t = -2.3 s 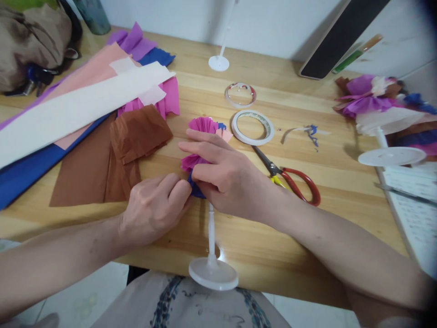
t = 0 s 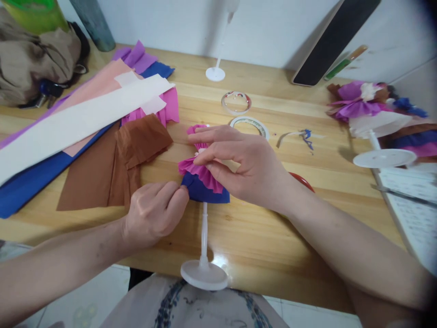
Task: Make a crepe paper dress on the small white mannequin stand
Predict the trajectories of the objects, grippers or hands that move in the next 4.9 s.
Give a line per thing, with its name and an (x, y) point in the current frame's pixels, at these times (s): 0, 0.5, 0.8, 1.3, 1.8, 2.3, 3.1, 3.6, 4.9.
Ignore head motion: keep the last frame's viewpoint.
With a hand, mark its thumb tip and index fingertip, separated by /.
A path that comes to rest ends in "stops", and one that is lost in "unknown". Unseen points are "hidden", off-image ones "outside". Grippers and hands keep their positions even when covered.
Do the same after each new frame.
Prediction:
small white mannequin stand with pink, peach and blue crepe dress: (205, 184) (205, 184) (205, 184) (203, 184) (203, 183) (204, 182) (201, 181) (202, 169) (195, 141)
left hand: (183, 190)/(179, 207) (184, 187)/(187, 187) (182, 189)/(190, 180) (179, 187)/(181, 194) (181, 187)/(190, 178) (182, 198)/(185, 190) (173, 176)/(165, 195) (168, 167)/(162, 201) (209, 171)/(196, 188)
right hand: (209, 160)/(192, 172) (210, 161)/(192, 172) (211, 160)/(193, 169) (213, 157)/(195, 167) (214, 157)/(195, 167) (245, 142)/(230, 147) (192, 235)/(197, 239) (193, 226)/(197, 230) (188, 192)/(197, 201)

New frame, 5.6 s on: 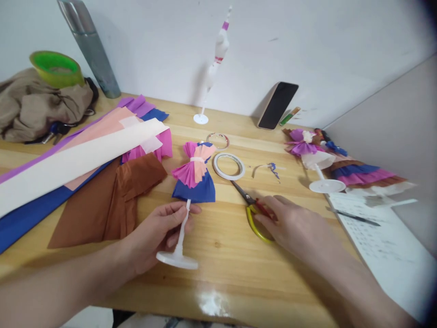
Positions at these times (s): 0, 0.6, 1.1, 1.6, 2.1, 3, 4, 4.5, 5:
small white mannequin stand with pink, peach and blue crepe dress: (193, 181) (195, 183) (192, 183) (192, 185) (189, 187) (189, 190) (190, 192) (194, 191) (193, 190)
left hand: (196, 208)/(195, 213) (198, 211)/(197, 219) (197, 210)/(197, 219) (202, 212)/(197, 225) (203, 216)/(199, 229) (207, 227)/(199, 236) (212, 227)/(203, 240) (207, 224)/(202, 237) (203, 224)/(201, 243)
right hand: (262, 211)/(260, 209) (208, 200)/(216, 212) (206, 198)/(214, 194) (203, 205)/(206, 212) (203, 207)/(192, 194) (192, 216)/(196, 201) (194, 220)/(193, 221) (196, 223)/(190, 211) (201, 214)/(194, 187)

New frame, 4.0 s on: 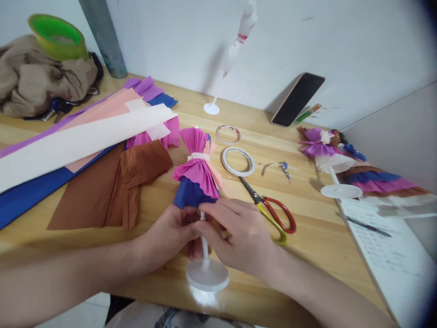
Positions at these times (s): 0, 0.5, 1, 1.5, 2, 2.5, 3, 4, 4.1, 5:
small white mannequin stand with pink, peach and blue crepe dress: (199, 184) (203, 183) (203, 182) (199, 175) (197, 175) (195, 173) (197, 176) (204, 179) stops
scissors with red and yellow handles: (262, 202) (262, 202) (262, 202) (262, 202) (258, 201) (292, 232) (245, 227) (236, 214) (237, 214) (242, 219)
left hand: (223, 224)/(208, 236) (217, 220)/(207, 231) (213, 220)/(206, 238) (211, 211)/(204, 215) (209, 210)/(205, 211) (207, 212)/(205, 211) (210, 214)/(199, 228) (214, 218)/(207, 219) (213, 219)/(206, 218) (214, 219)/(202, 229)
right hand: (202, 214)/(200, 215) (204, 218)/(197, 205) (210, 209)/(204, 179) (228, 203)/(220, 197) (268, 216)/(259, 202) (311, 248)/(288, 216) (229, 236)/(221, 233) (235, 233)/(217, 226) (233, 232)/(216, 224) (241, 248)/(221, 228)

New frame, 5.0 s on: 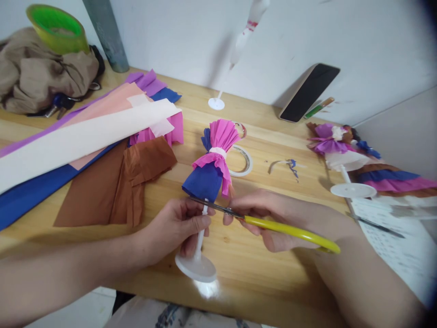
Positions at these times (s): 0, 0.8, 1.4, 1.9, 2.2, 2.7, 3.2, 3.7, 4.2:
small white mannequin stand with pink, peach and blue crepe dress: (210, 178) (210, 179) (210, 179) (209, 179) (210, 179) (204, 176) (204, 169) (222, 195) (217, 200)
scissors with red and yellow handles: (251, 220) (249, 218) (250, 218) (247, 216) (247, 220) (285, 228) (242, 209) (265, 204) (265, 204)
left hand: (220, 220)/(207, 228) (221, 220)/(213, 218) (220, 220)/(213, 219) (222, 221)/(212, 222) (223, 219)/(209, 230) (216, 209)/(213, 209) (213, 205)/(205, 219) (226, 230)/(216, 246) (223, 254)/(184, 276)
right hand: (251, 251)/(227, 228) (240, 242)/(231, 230) (243, 240)/(233, 232) (238, 234)/(229, 233) (241, 249)/(231, 235) (276, 256)/(287, 239) (250, 212)/(236, 207) (261, 195)/(223, 167) (213, 202)/(207, 180)

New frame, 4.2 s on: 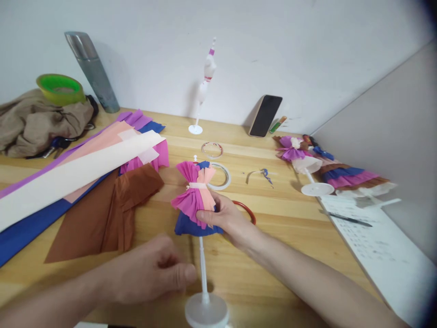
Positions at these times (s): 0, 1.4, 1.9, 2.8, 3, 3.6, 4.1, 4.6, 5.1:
small white mannequin stand with pink, peach and blue crepe dress: (198, 213) (189, 234) (188, 236) (185, 220) (185, 218) (182, 220) (182, 220) (191, 190) (206, 158)
left hand: (202, 259)/(172, 289) (200, 213)/(192, 210) (197, 218)/(193, 212) (182, 199)/(186, 194) (181, 197)/(186, 193) (184, 197)/(186, 192) (187, 198)/(187, 196) (159, 171)/(174, 183) (158, 175)/(162, 191)
right hand: (193, 215)/(190, 197) (190, 229)/(190, 221) (189, 229)/(192, 228) (208, 227)/(202, 221) (219, 224)/(219, 236) (222, 229)/(222, 241) (196, 268)/(218, 283) (197, 232)/(206, 244) (193, 191)/(200, 202)

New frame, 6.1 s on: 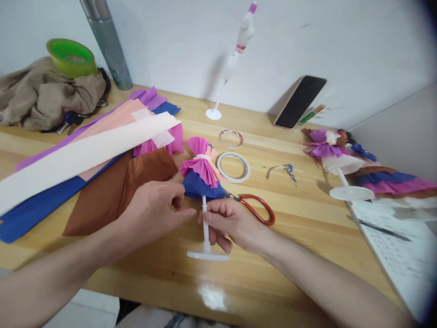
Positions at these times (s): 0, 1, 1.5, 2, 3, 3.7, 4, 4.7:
small white mannequin stand with pink, peach and blue crepe dress: (203, 180) (199, 174) (194, 174) (197, 175) (212, 184) stops
scissors with red and yellow handles: (244, 201) (239, 205) (242, 188) (270, 221) (253, 214) stops
left hand: (189, 206)/(174, 210) (218, 245)/(205, 253) (209, 245)/(205, 222) (215, 221)/(207, 221) (223, 238)/(214, 237) (224, 241)/(213, 239) (224, 240)/(213, 239) (222, 238)/(210, 237)
right hand: (196, 216)/(205, 228) (241, 217)/(241, 209) (249, 200)/(247, 193) (334, 283)/(234, 214) (261, 234)/(233, 220) (245, 232)/(232, 222) (246, 230)/(233, 223) (244, 229)/(235, 225)

